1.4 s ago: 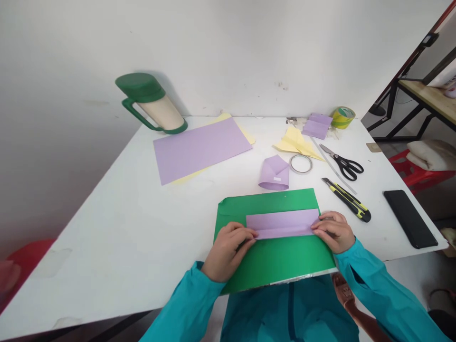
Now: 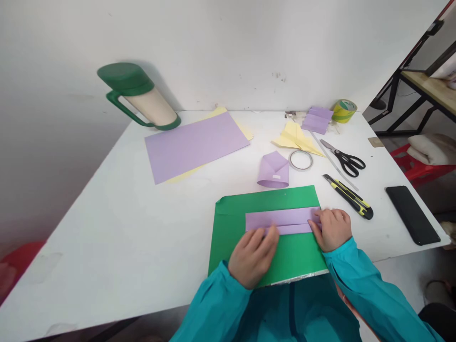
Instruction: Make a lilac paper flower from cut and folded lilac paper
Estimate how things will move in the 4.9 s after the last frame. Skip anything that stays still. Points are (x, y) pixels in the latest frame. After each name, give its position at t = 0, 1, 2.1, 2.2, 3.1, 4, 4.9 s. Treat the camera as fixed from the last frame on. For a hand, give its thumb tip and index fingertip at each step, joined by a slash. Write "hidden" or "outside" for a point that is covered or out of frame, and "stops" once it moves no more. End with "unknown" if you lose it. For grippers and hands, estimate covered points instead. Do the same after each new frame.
folded lilac paper strip: (282, 221) (283, 222) (284, 223) (284, 222) (284, 222) (275, 191) (277, 189)
left hand: (270, 242)/(279, 232) (306, 259)/(303, 233) (279, 260)/(271, 233) (286, 261)/(281, 233) (268, 263)/(261, 237) (273, 206)/(276, 204) (247, 198)/(252, 203)
right hand: (311, 219)/(315, 215) (310, 220)/(312, 213) (323, 221)/(324, 207) (320, 223)/(320, 208) (311, 235)/(298, 232) (288, 202)/(287, 201) (302, 203)/(304, 207)

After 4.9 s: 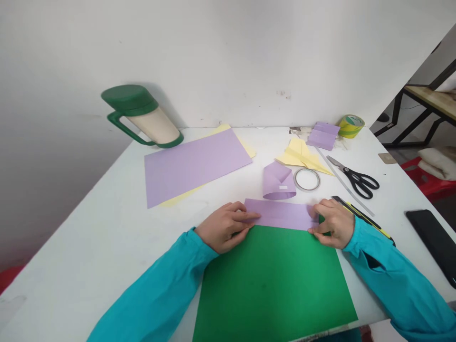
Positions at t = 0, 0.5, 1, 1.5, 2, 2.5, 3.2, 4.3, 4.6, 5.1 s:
folded lilac paper strip: (282, 215) (282, 215) (281, 215) (276, 215) (274, 215) (272, 215) (272, 216) (273, 220) stops
black and yellow utility knife: (363, 219) (363, 219) (363, 219) (363, 219) (363, 219) (363, 219) (363, 219) (359, 216) (358, 219) (343, 233)
left hand: (247, 227)/(253, 231) (234, 221)/(242, 228) (274, 243)/(281, 235) (271, 233)/(273, 230) (270, 229)/(277, 223) (278, 227)/(284, 227) (281, 228)/(285, 225) (289, 232)/(296, 223) (288, 231)/(296, 230) (290, 232)/(295, 228)
right hand: (311, 232)/(313, 235) (319, 232)/(330, 240) (313, 232)/(321, 238) (299, 228)/(296, 217) (300, 226)/(296, 216) (303, 226)/(301, 227) (302, 225)/(300, 226) (350, 214)/(351, 210) (364, 228)/(366, 219) (350, 241)/(346, 227)

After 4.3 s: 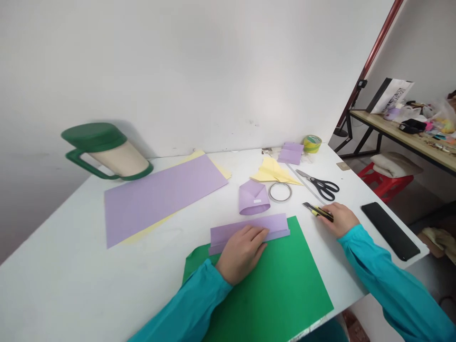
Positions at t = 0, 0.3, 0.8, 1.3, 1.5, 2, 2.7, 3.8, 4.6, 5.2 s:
folded lilac paper strip: (249, 233) (249, 233) (250, 233) (249, 233) (249, 232) (250, 232) (249, 232) (249, 232) (252, 240) (261, 238)
black and yellow utility knife: (325, 216) (327, 219) (315, 234) (316, 234) (316, 234) (315, 233) (315, 234) (313, 231) (325, 221) (330, 226)
left hand: (266, 241)/(271, 232) (264, 240)/(272, 238) (266, 241)/(272, 237) (268, 241)/(272, 236) (267, 242)/(272, 236) (269, 257)/(276, 240) (269, 256)/(276, 240) (269, 257)/(277, 240) (269, 258)/(276, 254) (273, 263)/(279, 258)
right hand: (318, 215)/(319, 212) (332, 226)/(332, 217) (322, 239)/(317, 227) (322, 240)/(317, 228) (322, 240)/(317, 228) (322, 240)/(314, 226) (322, 240)/(314, 226) (324, 238)/(317, 223) (331, 228)/(330, 216) (286, 241)/(284, 233)

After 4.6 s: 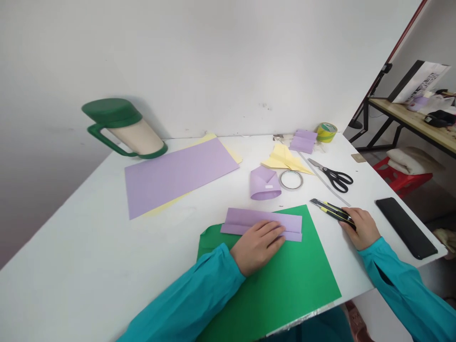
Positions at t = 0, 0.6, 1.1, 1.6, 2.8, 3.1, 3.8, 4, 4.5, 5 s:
folded lilac paper strip: (262, 224) (271, 224) (272, 221) (267, 217) (274, 222) (274, 222) (273, 222) (273, 222) (266, 216) (274, 218)
left hand: (279, 243)/(285, 239) (283, 248)/(289, 244) (284, 251)/(290, 246) (271, 232)/(275, 228) (255, 218)/(250, 208) (252, 218)/(248, 205) (286, 259)/(287, 231) (282, 255)/(282, 230) (266, 246)/(244, 230) (281, 221)/(285, 212)
right hand: (342, 220)/(341, 208) (295, 228)/(293, 221) (295, 223)/(294, 221) (296, 225)/(294, 212) (304, 218)/(305, 220) (304, 217)/(304, 215) (294, 236)/(292, 228) (298, 235)/(295, 228) (316, 239)/(311, 231) (338, 219)/(338, 208)

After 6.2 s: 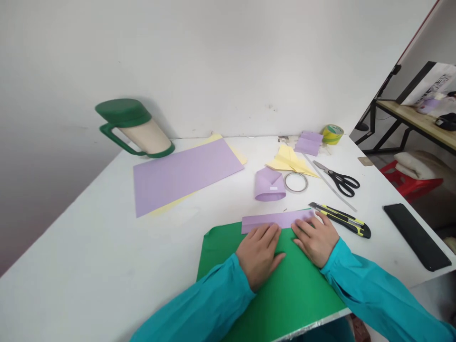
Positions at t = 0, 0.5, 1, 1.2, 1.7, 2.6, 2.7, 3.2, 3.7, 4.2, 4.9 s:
left hand: (284, 253)/(281, 230) (248, 255)/(250, 234) (241, 253)/(249, 234) (239, 246)/(247, 236) (293, 223)/(292, 215) (291, 221)/(290, 212) (291, 221)/(290, 212) (292, 222)/(289, 213) (289, 220)/(294, 213) (294, 224)/(301, 216) (303, 239)/(310, 220)
right hand: (293, 238)/(290, 226) (296, 235)/(291, 227) (317, 231)/(308, 225) (318, 231)/(308, 225) (341, 223)/(340, 211) (352, 229)/(348, 217) (352, 230)/(348, 217) (350, 232)/(346, 218) (348, 234)/(342, 220) stops

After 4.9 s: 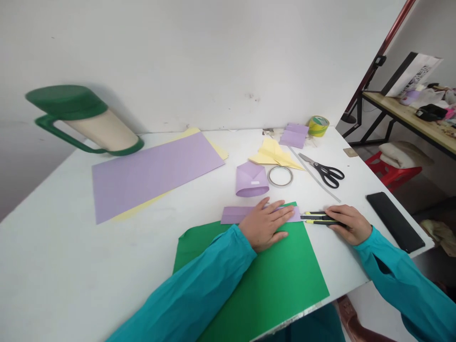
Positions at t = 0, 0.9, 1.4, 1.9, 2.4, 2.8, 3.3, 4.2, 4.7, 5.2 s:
black and yellow utility knife: (326, 219) (326, 223) (326, 225) (327, 226) (326, 226) (326, 226) (325, 225) (324, 225) (329, 234) (338, 234)
right hand: (332, 225)/(323, 212) (333, 231)/(326, 217) (332, 232)/(326, 218) (333, 233)/(326, 219) (331, 233)/(325, 219) (331, 235)/(324, 220) (330, 232)/(322, 218) (330, 233)/(322, 218) (332, 248)/(333, 236) (338, 230)/(342, 241)

